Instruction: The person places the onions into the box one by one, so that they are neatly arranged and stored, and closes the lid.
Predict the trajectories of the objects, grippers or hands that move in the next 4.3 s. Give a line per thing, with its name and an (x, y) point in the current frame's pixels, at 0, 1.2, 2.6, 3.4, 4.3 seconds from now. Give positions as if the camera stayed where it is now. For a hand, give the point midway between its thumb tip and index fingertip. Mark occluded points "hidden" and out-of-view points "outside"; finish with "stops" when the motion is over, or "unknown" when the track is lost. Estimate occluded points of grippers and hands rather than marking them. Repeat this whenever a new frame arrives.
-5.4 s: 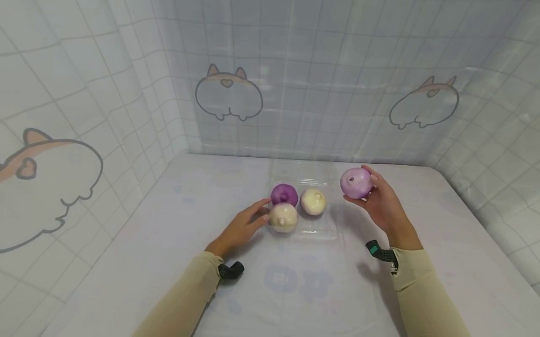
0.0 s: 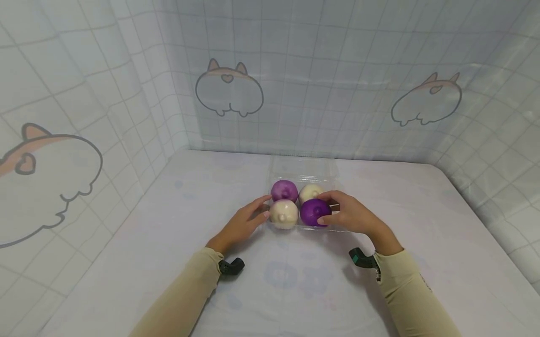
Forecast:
right hand: (311, 211) (311, 206) (339, 172) (330, 176) (332, 172)

